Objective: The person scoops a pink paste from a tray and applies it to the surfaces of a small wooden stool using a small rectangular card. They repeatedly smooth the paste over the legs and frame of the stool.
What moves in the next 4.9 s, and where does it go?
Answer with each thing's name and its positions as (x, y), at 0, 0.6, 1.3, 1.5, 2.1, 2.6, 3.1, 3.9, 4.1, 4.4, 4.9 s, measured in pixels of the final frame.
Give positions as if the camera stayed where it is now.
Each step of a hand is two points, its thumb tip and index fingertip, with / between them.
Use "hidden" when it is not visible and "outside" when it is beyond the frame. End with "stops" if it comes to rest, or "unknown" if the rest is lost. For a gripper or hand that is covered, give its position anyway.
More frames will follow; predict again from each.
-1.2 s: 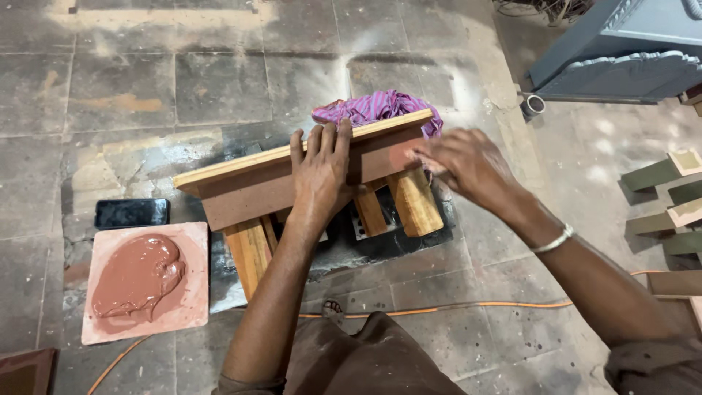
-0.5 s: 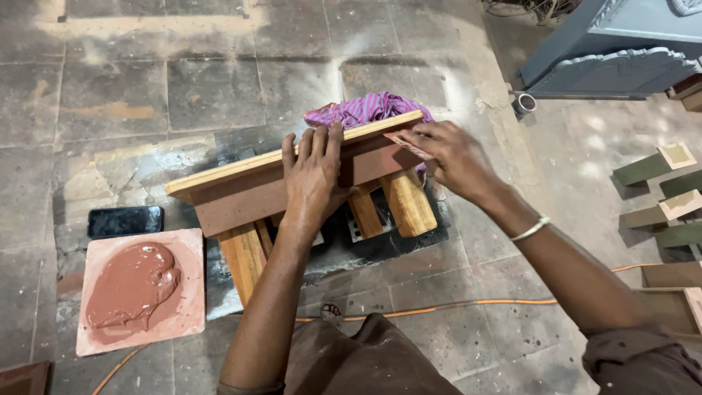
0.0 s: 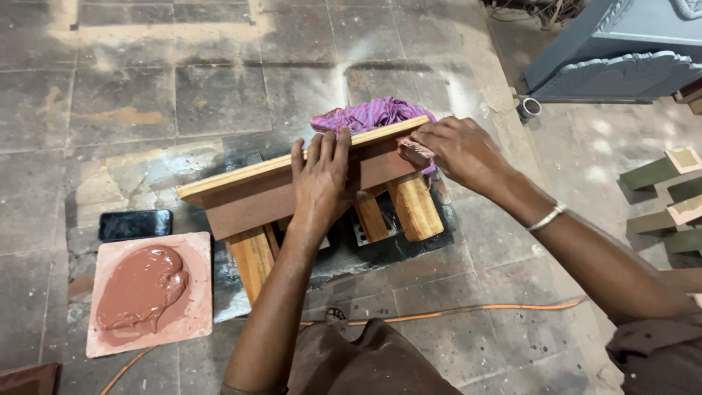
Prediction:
small rectangular card: (415, 150) (419, 166) (386, 152) (331, 194) (325, 175) (207, 236) (138, 322) (148, 328) (153, 317) (127, 326) (165, 314)
small wooden stool: (315, 190) (318, 184) (321, 178) (320, 178) (309, 182) (299, 186) (253, 211) stops
left hand: (362, 200)/(343, 128) (337, 176)/(314, 122) (256, 143)/(259, 125) (237, 136)/(240, 118) (198, 157)/(214, 143) (162, 169)/(186, 150) (117, 360)/(111, 355) (141, 350)/(146, 341) (145, 349)/(151, 339) (150, 350)/(157, 339) (150, 346)/(156, 339)
right hand: (434, 154)/(419, 136) (427, 181)/(412, 160) (386, 156)/(381, 144) (340, 196)/(329, 183) (336, 188)/(318, 170) (222, 247)/(205, 224) (148, 313)/(132, 307) (157, 329)/(152, 322) (157, 322)/(151, 312) (134, 331)/(131, 323) (164, 311)/(159, 302)

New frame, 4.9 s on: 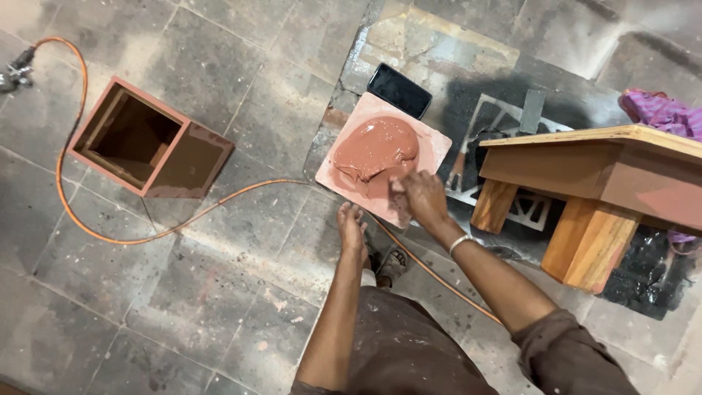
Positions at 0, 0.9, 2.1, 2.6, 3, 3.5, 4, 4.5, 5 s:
small rectangular card: (399, 200) (674, 191) (635, 161) (615, 212) (619, 202) outside outside outside outside
small wooden stool: (598, 184) outside (687, 180) (686, 184) (691, 178) (690, 179) (681, 180) (681, 179) outside
left hand: (351, 208)/(350, 203) (618, 123)/(623, 105) (621, 113)/(626, 96) (623, 109)/(627, 91) (628, 102)/(635, 91) (628, 110)/(634, 90) (642, 109)/(647, 91) (643, 112)/(650, 94) (700, 108)/outside
right hand: (401, 197)/(400, 186) (683, 212)/outside (645, 180)/(659, 137) (623, 237)/(631, 197) (623, 219)/(642, 184) outside outside outside outside

